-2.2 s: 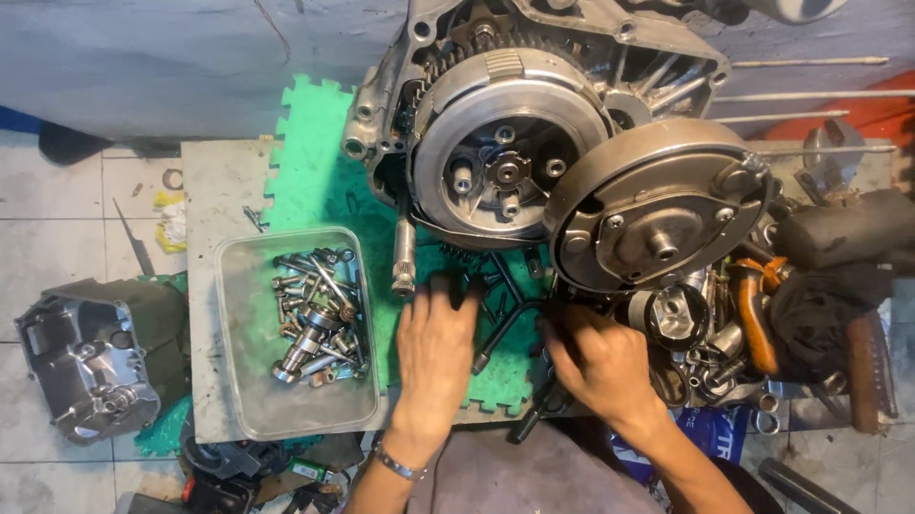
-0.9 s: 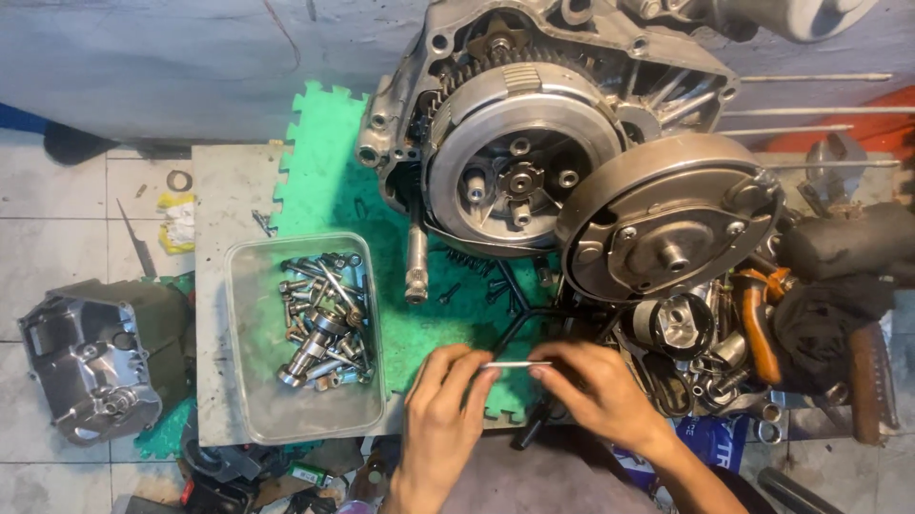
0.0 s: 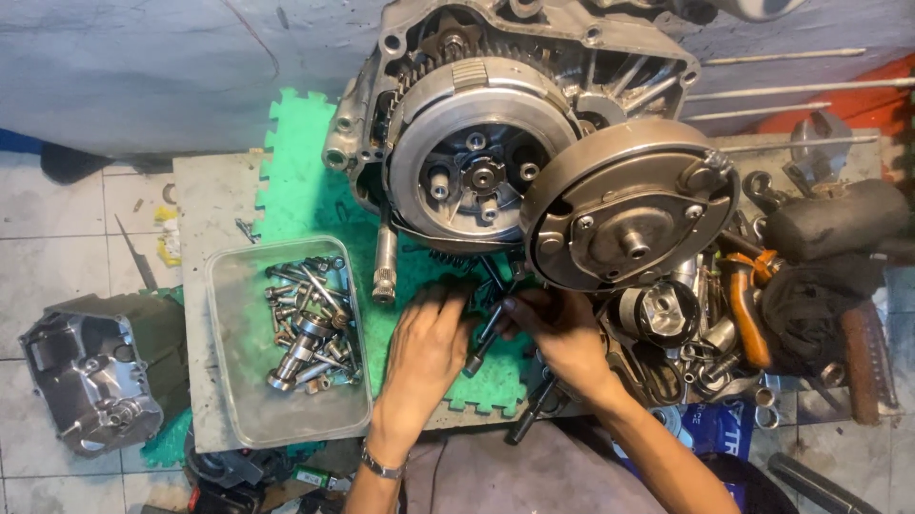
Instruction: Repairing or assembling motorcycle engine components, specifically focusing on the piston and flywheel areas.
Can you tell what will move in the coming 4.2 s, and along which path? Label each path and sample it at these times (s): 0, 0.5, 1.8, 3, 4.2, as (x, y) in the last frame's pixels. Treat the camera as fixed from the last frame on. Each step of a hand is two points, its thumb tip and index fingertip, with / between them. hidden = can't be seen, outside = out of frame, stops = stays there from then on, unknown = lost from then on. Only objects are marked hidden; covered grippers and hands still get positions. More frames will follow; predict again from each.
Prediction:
long thin steel pin: (493, 320) (497, 319) (400, 348) (356, 348) hidden
left hand: (463, 322)/(466, 289) (464, 326)/(480, 302) (375, 362)/(325, 343) (355, 359)/(351, 331) (460, 326)/(457, 300)
right hand: (510, 305)/(507, 297) (505, 308)/(497, 291) (449, 340)/(440, 331) (389, 384)/(366, 350) (486, 330)/(487, 302)

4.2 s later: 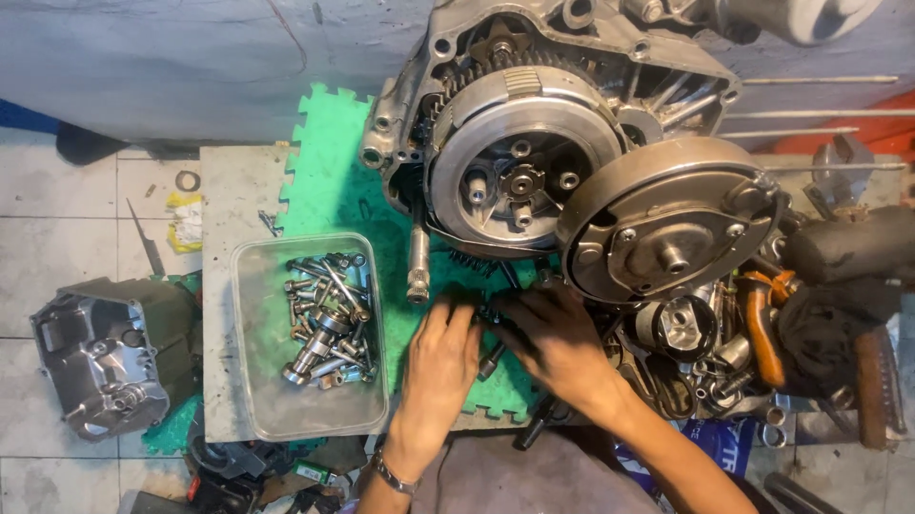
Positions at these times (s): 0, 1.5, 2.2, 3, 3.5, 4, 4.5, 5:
short silver bolt: hidden (488, 336) (500, 329) (515, 404) (518, 391) (473, 374) (461, 408) (350, 400)
left hand: (474, 327)/(473, 301) (483, 352)/(486, 328) (494, 345)/(490, 325) (513, 422)/(510, 406) (492, 386)/(486, 372) (474, 383)/(468, 361) (463, 412)/(455, 391) (344, 409)/(329, 396)
right hand: (500, 333)/(503, 304) (521, 351)/(501, 319) (512, 334)/(513, 313) (525, 393)/(520, 394) (530, 380)/(520, 396) (515, 355)/(517, 345) (475, 410)/(475, 388) (396, 432)/(359, 396)

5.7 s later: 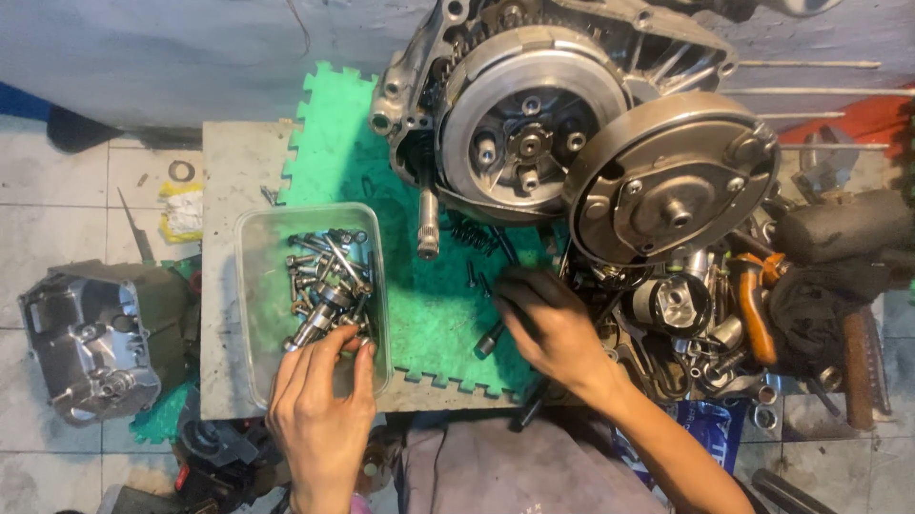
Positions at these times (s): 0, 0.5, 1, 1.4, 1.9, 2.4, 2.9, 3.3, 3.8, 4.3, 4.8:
left hand: (364, 349)/(348, 331) (431, 375)/(417, 366) (531, 393)/(524, 375) (482, 335)/(473, 312) (473, 206)/(443, 193) (465, 210)/(457, 200) (462, 197)/(438, 186) (454, 203)/(447, 185) (510, 262)/(495, 249) (729, 494)/(730, 474) (586, 402)/(594, 396)
right hand: (500, 310)/(500, 288) (432, 265)/(442, 212) (462, 273)/(442, 231) (499, 321)/(478, 289) (534, 323)/(527, 300) (566, 320)/(564, 298) (553, 215)/(569, 197) (569, 205)/(579, 181) (590, 221)/(602, 189) (845, 435)/(849, 434) (633, 415)/(636, 409)

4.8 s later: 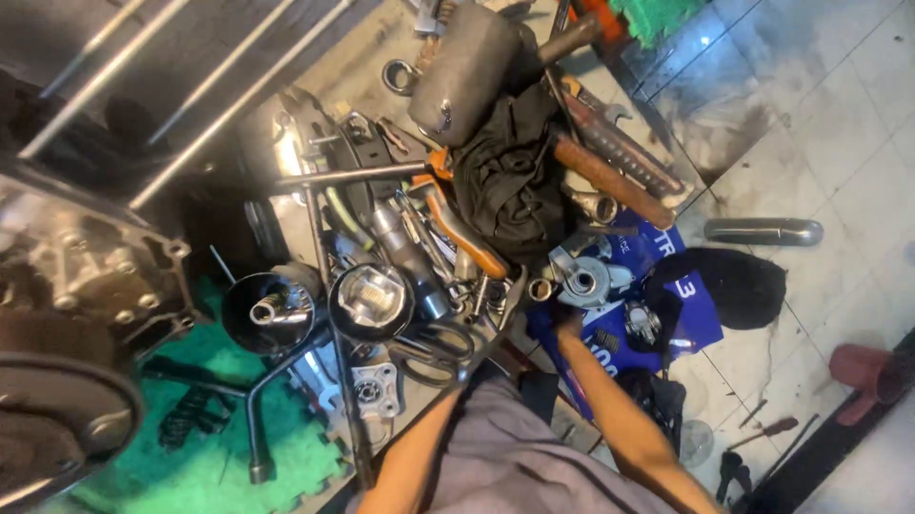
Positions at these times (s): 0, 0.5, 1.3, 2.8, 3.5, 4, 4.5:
round clear plastic tub of gaskets and parts: hidden hidden outside hidden outside (363, 506) outside
left hand: (514, 338)/(518, 324) (531, 304)/(522, 277) outside/(465, 482) unknown
right hand: (565, 308)/(565, 299) (541, 326)/(544, 306) outside/(654, 482) outside outside outside outside

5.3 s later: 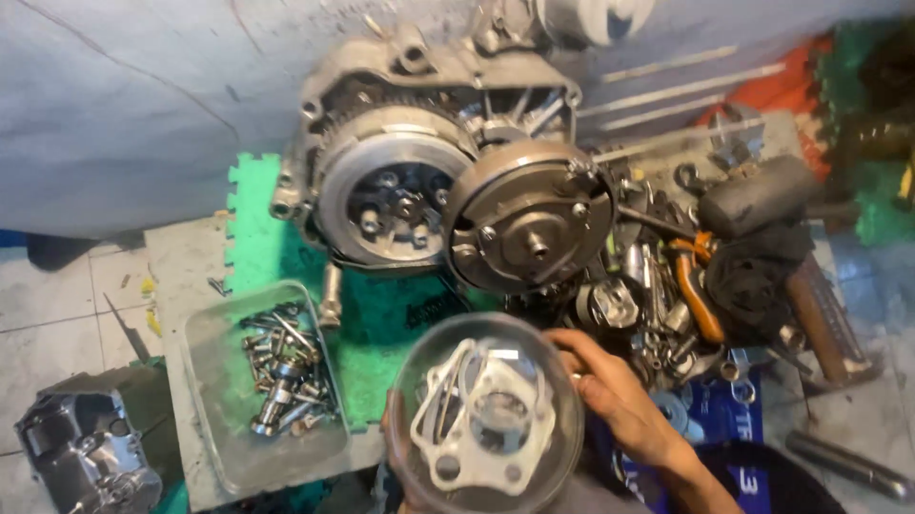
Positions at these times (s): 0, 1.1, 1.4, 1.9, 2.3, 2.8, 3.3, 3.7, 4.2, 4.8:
round clear plastic tub of gaskets and parts: (486, 417) (693, 472) hidden hidden hidden hidden hidden hidden hidden hidden
small clutch cover screw: hidden hidden hidden hidden hidden (521, 270) (503, 275) (507, 270) (511, 264) (517, 256)
right hand: (590, 372)/(560, 341) (721, 496)/(713, 495) (647, 406)/(644, 402) unknown

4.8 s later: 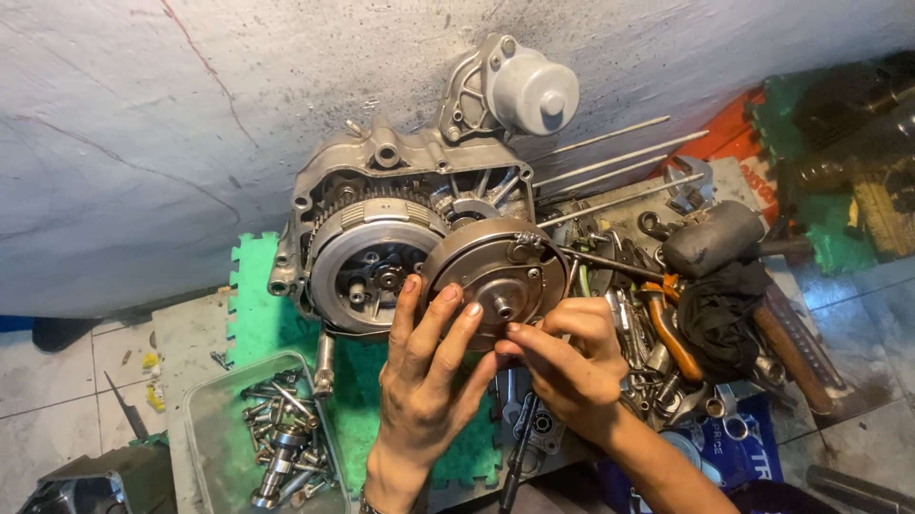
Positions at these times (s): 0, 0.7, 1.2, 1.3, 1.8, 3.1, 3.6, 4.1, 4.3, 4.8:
left hand: (492, 350)/(476, 308) (506, 341)/(500, 262) (508, 346)/(501, 266) (510, 346)/(501, 266) (501, 349)/(498, 258) (461, 330)/(465, 273) (462, 330)/(465, 274) (503, 354)/(497, 335) (498, 350)/(493, 332) (494, 351)/(505, 336)
right hand: (499, 343)/(516, 321) (532, 354)/(515, 321) (526, 349)/(520, 323) (525, 342)/(521, 320) (521, 346)/(515, 321) (533, 350)/(513, 317) (529, 361)/(513, 318) (523, 341)/(518, 324) (534, 350)/(518, 328) (523, 404)/(517, 369)

